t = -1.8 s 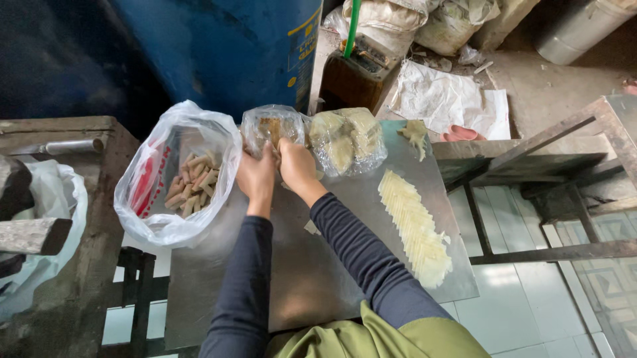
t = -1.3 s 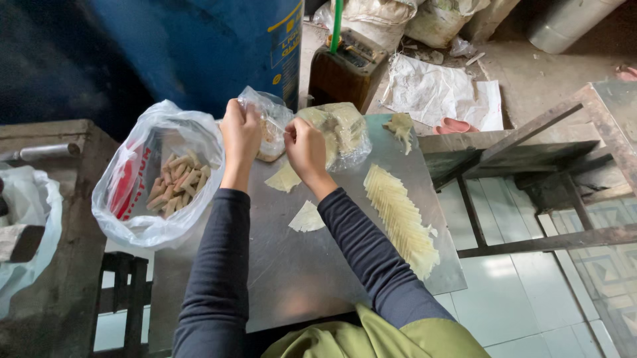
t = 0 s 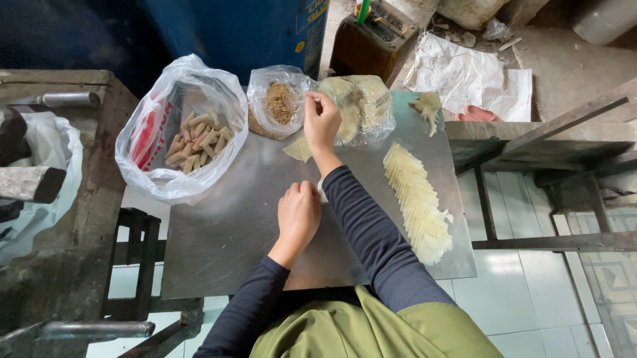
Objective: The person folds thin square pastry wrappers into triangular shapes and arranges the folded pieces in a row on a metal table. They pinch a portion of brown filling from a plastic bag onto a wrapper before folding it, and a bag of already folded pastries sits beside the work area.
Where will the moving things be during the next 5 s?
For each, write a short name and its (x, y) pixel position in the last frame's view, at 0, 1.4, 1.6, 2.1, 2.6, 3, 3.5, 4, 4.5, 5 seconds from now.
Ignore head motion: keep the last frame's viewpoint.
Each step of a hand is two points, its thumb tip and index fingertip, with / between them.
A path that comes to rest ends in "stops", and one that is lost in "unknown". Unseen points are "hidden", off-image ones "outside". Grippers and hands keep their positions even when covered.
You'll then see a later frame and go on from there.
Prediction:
small clear plastic spoon: (303, 97) (330, 197) (329, 200) (342, 196) hidden hidden hidden hidden hidden hidden
left hand: (315, 195)/(311, 193) (300, 202)/(295, 196) (300, 202)/(295, 196) (293, 197)/(298, 194) (306, 204)/(304, 198) (313, 206)/(310, 206) (308, 216)/(311, 209) (305, 212)/(309, 207) (307, 199)/(305, 195) (311, 199)/(303, 196)
right hand: (308, 95)/(305, 93) (349, 193)/(343, 191) (345, 200)/(341, 198) (364, 199)/(360, 197) (314, 132)/(323, 112) (336, 207)/(340, 201) (321, 209)/(325, 194) (322, 212)/(313, 200) (316, 200)/(322, 191) (317, 196)/(324, 193)

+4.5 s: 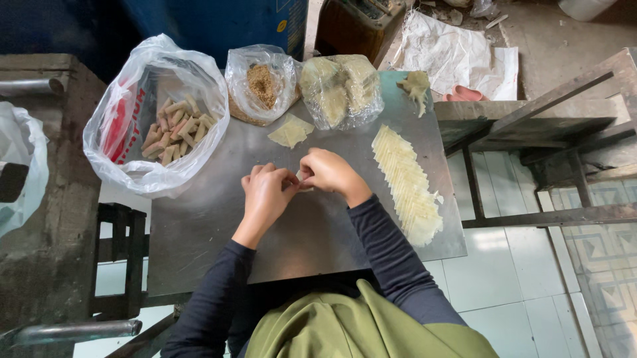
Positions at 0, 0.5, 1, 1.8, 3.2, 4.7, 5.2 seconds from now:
thin pastry wrapper: (301, 183) (301, 180) (301, 178) (298, 159) hidden hidden hidden
thin pastry wrapper: hidden hidden hidden hidden (426, 233) (335, 186) (336, 184)
small torn scrap of pastry: hidden hidden hidden hidden hidden (327, 145) (335, 181)
left hand: (295, 186)/(292, 182) (299, 186)/(290, 184) (295, 181)/(291, 181) (297, 155)/(289, 154) (416, 237)/(416, 232) (316, 150)/(314, 143) (328, 191)/(324, 181)
right hand: (304, 187)/(310, 177) (305, 183)/(313, 179) (307, 180)/(312, 177) (327, 144)/(333, 143) (434, 234)/(432, 233) (361, 179)/(365, 164) (341, 183)/(344, 175)

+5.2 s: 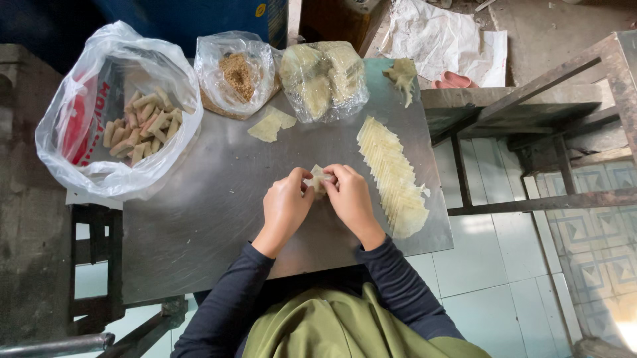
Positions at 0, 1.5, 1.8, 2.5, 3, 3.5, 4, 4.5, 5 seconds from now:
thin pastry wrapper: (318, 182) (303, 192) (303, 192) (306, 191) (310, 189) (292, 199) stops
small clear plastic spoon: hidden hidden hidden (254, 72) (259, 75) (310, 169) (310, 198) (303, 155) hidden
left hand: (311, 189)/(307, 178) (201, 81)/(179, 53) (198, 96)/(168, 62) (304, 195)/(291, 192) (301, 194)/(293, 186) (276, 203)/(269, 195) (278, 202)/(271, 194) (270, 207)/(273, 197) (285, 209)/(282, 203)
right hand: (324, 180)/(327, 172) (248, 99)/(248, 91) (226, 79)/(228, 75) (258, 53)/(258, 62) (284, 57)/(274, 67) (340, 147)/(332, 157) (333, 194)/(326, 194) (338, 161)/(329, 157) (300, 161)/(302, 150)

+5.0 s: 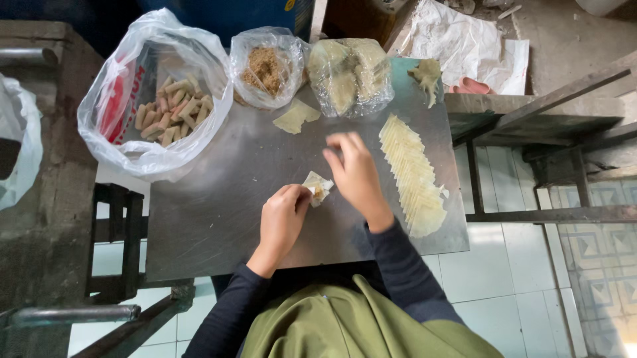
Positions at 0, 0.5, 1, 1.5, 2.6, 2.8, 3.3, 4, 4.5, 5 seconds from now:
thin pastry wrapper: (317, 189) (319, 186) (316, 184) (315, 183) (316, 181) (316, 182) (316, 180) (311, 176) (273, 123) hidden
left hand: (308, 198)/(306, 192) (311, 208)/(314, 196) (314, 206)/(317, 197) (313, 199)/(314, 195) (311, 188)/(305, 186) (311, 191)/(309, 189) (309, 187)/(309, 185) (304, 166)/(296, 155) (265, 135)/(258, 140) (304, 158)/(303, 156)
right hand: (327, 152)/(329, 141) (331, 191)/(334, 187) (329, 191)/(328, 180) (323, 199)/(318, 188) (320, 186)/(326, 183) (319, 188)/(323, 183) (320, 182)/(323, 180) (315, 164)/(323, 157) (413, 179)/(414, 176) (427, 235)/(431, 227)

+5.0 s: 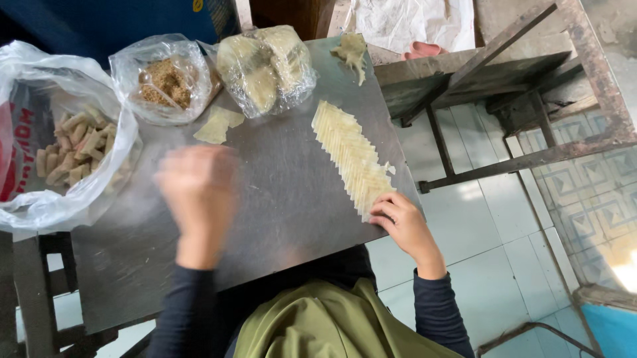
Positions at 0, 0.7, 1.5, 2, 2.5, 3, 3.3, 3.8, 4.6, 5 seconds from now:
thin pastry wrapper: (375, 210) (373, 149) (267, 172) (256, 180) (246, 184) (248, 182) (250, 181) (252, 180) (260, 174) (262, 174)
small clear plastic spoon: hidden hidden hidden hidden (155, 84) (139, 54) (155, 63) (175, 74) (199, 77) (289, 159)
left hand: (220, 171)/(216, 168) (320, 198)/(327, 189) (248, 181)/(244, 175) (246, 179)/(242, 175) (241, 180)/(237, 180) (240, 182)/(237, 180) (242, 180)/(239, 173) stops
right hand: (372, 219)/(374, 211) (370, 148)/(371, 146) (292, 173)/(287, 173) (176, 102)/(176, 98) (162, 90)/(172, 89) (134, 44)/(133, 42) (164, 47)/(162, 50) (188, 51)/(179, 59) (233, 63)/(224, 68) (319, 147)/(309, 149)

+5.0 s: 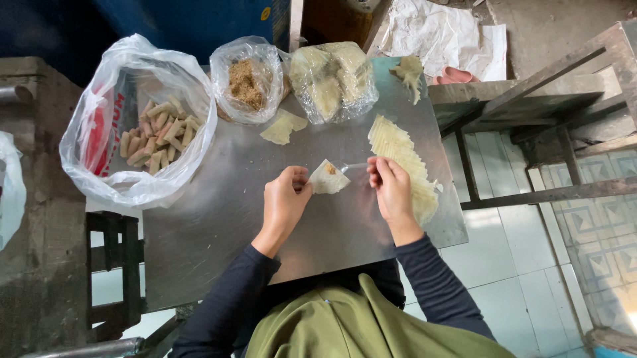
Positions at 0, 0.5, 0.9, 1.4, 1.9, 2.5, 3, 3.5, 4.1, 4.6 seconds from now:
small clear plastic spoon: (349, 166) (344, 181) (362, 178) hidden hidden hidden hidden hidden hidden hidden
left hand: (309, 185)/(304, 170) (311, 182)/(308, 169) (313, 179)/(310, 170) (319, 184)/(318, 172) (325, 187)/(326, 182) (325, 191)/(324, 183) (318, 195)/(322, 188) (319, 197)/(324, 182) (325, 181)/(321, 179) (322, 178)/(323, 177)
right hand: (380, 159)/(370, 159) (368, 182)/(362, 181) (385, 181)/(379, 178) (266, 99)/(262, 75) (350, 183)/(356, 178) (338, 188)/(333, 176) (334, 189)/(329, 180) (338, 185)/(330, 180) (333, 184)/(329, 180) (332, 176)/(337, 172)

